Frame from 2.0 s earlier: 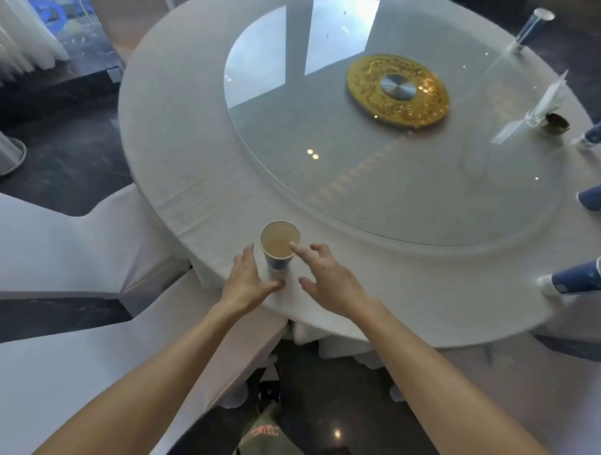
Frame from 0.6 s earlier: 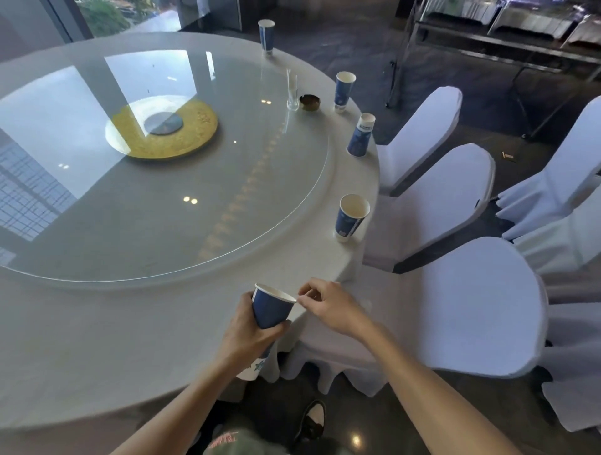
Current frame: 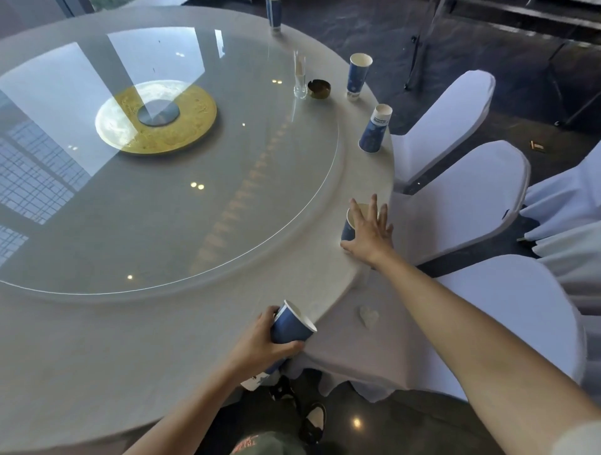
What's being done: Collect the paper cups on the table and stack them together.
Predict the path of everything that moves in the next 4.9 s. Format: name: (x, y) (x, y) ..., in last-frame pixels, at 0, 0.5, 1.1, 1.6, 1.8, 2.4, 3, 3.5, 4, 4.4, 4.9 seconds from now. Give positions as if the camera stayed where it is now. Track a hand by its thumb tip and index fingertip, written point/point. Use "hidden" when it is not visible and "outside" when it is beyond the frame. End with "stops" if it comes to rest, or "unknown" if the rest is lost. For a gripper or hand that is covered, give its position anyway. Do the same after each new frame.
blue paper cup: (287, 328) (308, 281) (355, 275) (390, 320) (379, 328) (354, 339) (404, 308) (511, 302) (544, 288) (504, 238) (464, 219)
blue paper cup: (352, 225) (345, 235) (373, 270) (384, 316) (373, 325) (352, 336) (395, 303) (470, 282) (496, 270) (471, 231) (435, 219)
crumpled white tissue: (368, 317) (368, 317) (368, 317) (368, 317) (368, 317) (386, 302) (413, 279) hidden hidden hidden hidden
left hand: (303, 345)/(288, 313) (320, 299)/(308, 273) (373, 295)/(358, 268) (407, 331)/(380, 310) (398, 338)/(368, 319) (368, 346)/(343, 328) (421, 322)/(391, 297) (531, 313)/(491, 282) (560, 294)/(517, 270) (519, 242)/(481, 228) (479, 217)/(445, 217)
right hand: (344, 244)/(354, 201) (354, 224)/(364, 204) (375, 260)/(375, 245) (392, 297)/(386, 299) (387, 310)/(385, 295) (382, 333)/(369, 327) (420, 275)/(426, 274) (537, 294)/(522, 296) (565, 283)/(557, 286) (518, 225)/(510, 229) (477, 199)/(473, 203)

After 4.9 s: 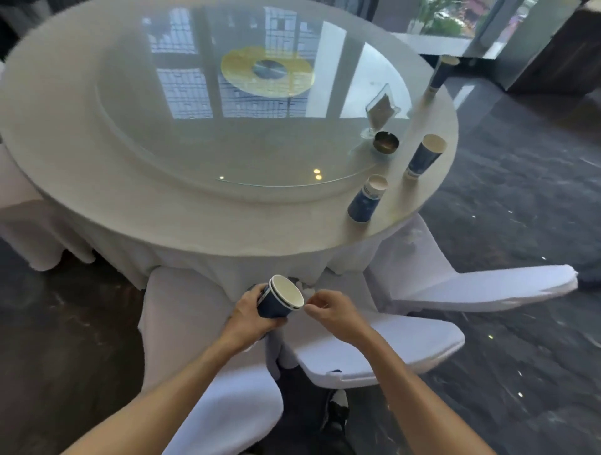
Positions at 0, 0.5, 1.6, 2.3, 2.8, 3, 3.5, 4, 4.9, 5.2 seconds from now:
blue paper cup: (272, 303) (285, 320) (286, 316) (336, 278) (385, 268) (401, 265) (372, 263) (358, 252) (457, 199) (524, 215)
blue paper cup: (285, 293) (294, 306) (291, 306) (342, 268) (386, 254) (402, 251) (372, 249) (358, 237) (442, 177) (517, 197)
blue paper cup: (366, 200) (366, 200) (366, 200) (366, 200) (366, 200) (366, 200) (366, 200) (370, 204) (466, 241) (510, 251)
crumpled white tissue: (306, 290) (306, 290) hidden (343, 259) (388, 251) hidden hidden hidden hidden hidden
left hand: (290, 322)/(275, 289) (308, 330)/(273, 303) (300, 321)/(280, 309) (354, 290)/(332, 266) (408, 276)/(380, 253) (422, 271)/(394, 253) (391, 267)/(362, 254) (376, 255)/(348, 243) (478, 188)/(432, 184) (552, 218)/(505, 204)
right hand: (307, 307)/(306, 309) (313, 314)/(312, 314) (327, 317)/(324, 316) (347, 264)/(350, 264) (398, 250)/(392, 256) (404, 234)/(391, 221) (378, 205)/(355, 180) (394, 201)/(380, 193) (492, 267)/(489, 246) (544, 281)/(538, 258)

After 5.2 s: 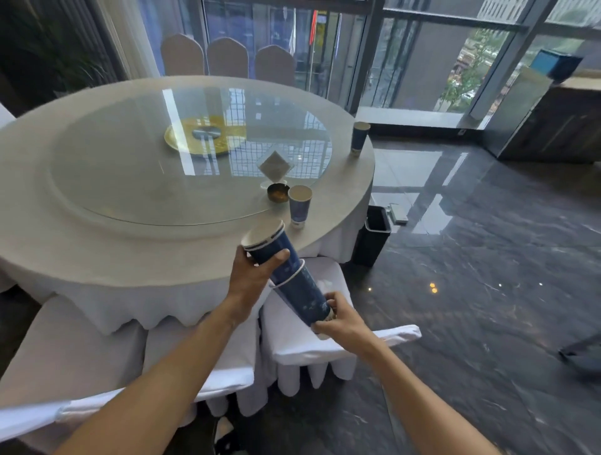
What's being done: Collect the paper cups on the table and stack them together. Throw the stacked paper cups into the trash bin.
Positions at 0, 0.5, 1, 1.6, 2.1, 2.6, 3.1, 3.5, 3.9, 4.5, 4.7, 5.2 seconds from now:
blue paper cup: (274, 253) (311, 264) (304, 233) (299, 246) (311, 255) (293, 230) (321, 200) (373, 201) (381, 210) hidden hidden hidden
blue paper cup: (263, 235) (309, 251) (305, 223) (294, 236) (303, 246) (288, 222) (314, 195) (367, 195) (376, 205) (325, 250) (317, 268) (318, 282)
blue paper cup: (305, 296) (318, 292) (302, 253) (297, 268) (311, 277) (297, 251) (328, 217) (369, 216) (372, 223) hidden hidden hidden
blue paper cup: (300, 205) (300, 205) (300, 205) (300, 205) (296, 201) (310, 218) (359, 247) (393, 229) (389, 229) (335, 267) hidden hidden
crumpled white tissue: (325, 286) (325, 286) (325, 286) (325, 286) (325, 286) (325, 286) (325, 286) (325, 286) (325, 286) (325, 286) (325, 286) (334, 274)
left hand: (290, 257)/(267, 243) (326, 274)/(306, 258) (320, 242)/(295, 228) (322, 249)/(289, 243) (329, 256)/(297, 253) (311, 227)/(279, 229) (337, 202)/(310, 203) (387, 201)/(360, 201) (397, 205)/(366, 207) (344, 247)/(317, 256) (335, 266)/(310, 274) (333, 280)/(310, 287)
right hand: (316, 330)/(321, 305) (322, 317)/(331, 294) (337, 266)/(341, 249) (311, 209)/(306, 185) (300, 207)/(293, 191) (318, 223)/(316, 199) (363, 243)/(347, 225) (395, 221)/(378, 201) (392, 222)/(373, 205) (349, 256)/(330, 244) (344, 271)/(324, 264) (335, 289)/(318, 293)

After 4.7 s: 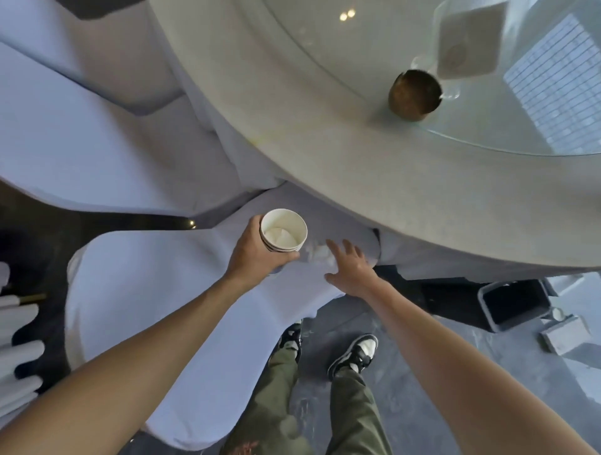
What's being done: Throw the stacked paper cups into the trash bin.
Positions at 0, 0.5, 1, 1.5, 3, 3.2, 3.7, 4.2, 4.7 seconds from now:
blue paper cup: (284, 230) (288, 242) (331, 257) (471, 280) outside outside outside outside outside
crumpled white tissue: (321, 254) (336, 261) (356, 270) (505, 260) outside outside outside outside outside
left hand: (299, 257)/(272, 223) (301, 264)/(278, 234) (343, 283)/(323, 244) (497, 320)/(488, 267) outside outside outside outside outside
right hand: (327, 276)/(329, 240) (325, 273)/(312, 251) (355, 275)/(354, 271) (518, 268)/(519, 266) outside outside outside outside outside

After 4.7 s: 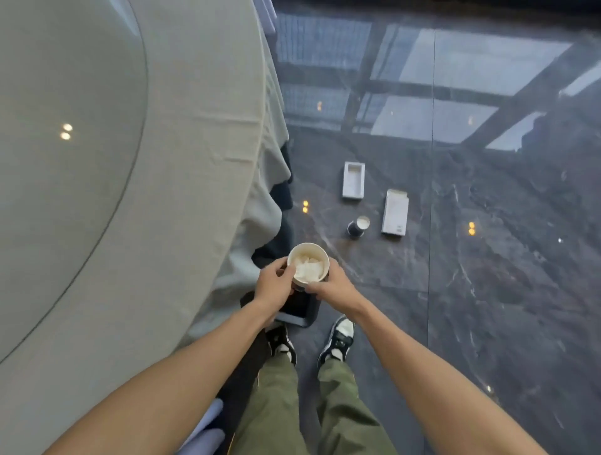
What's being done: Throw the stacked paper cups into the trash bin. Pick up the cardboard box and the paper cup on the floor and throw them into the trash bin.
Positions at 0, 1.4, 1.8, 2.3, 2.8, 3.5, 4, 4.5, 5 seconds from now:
white cardboard box: (395, 213) (395, 213) (395, 213) (395, 213) (395, 213) (395, 213) (394, 218) (391, 198) (380, 178)
open white cardboard tray: (353, 180) (353, 180) (353, 180) (353, 180) (353, 180) (353, 180) (352, 185) (359, 188) (365, 174)
left hand: (292, 268)/(299, 263) (329, 272)/(317, 253) (407, 260)/(383, 225) (442, 208)/(409, 186) (432, 155)/(391, 150) (378, 180)/(365, 178) (361, 191)/(340, 186) (356, 194)/(350, 195) (375, 169)/(368, 178)
right hand: (309, 291)/(310, 268) (354, 277)/(358, 263) (434, 271)/(437, 242) (470, 211)/(483, 186) (461, 165)/(479, 159) (394, 196)/(408, 193) (386, 212)/(404, 212) (398, 190)/(401, 193) (385, 170)/(385, 176)

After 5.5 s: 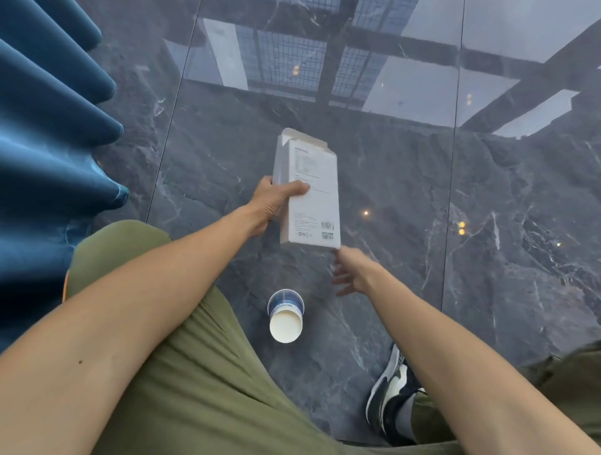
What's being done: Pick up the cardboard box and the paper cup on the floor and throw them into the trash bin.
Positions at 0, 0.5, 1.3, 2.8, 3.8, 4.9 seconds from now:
blue paper cup: (285, 315) (285, 315) (351, 262) hidden hidden hidden
white cardboard box: (312, 191) (305, 198) (294, 174) hidden hidden hidden
open white cardboard tray: (281, 178) (279, 178) (248, 150) hidden hidden hidden
left hand: (310, 188)/(293, 184) (304, 197)/(287, 188) (290, 171)/(256, 170) unknown
right hand: (322, 247)/(330, 263) (277, 296)/(299, 311) (345, 243)/(353, 253) unknown

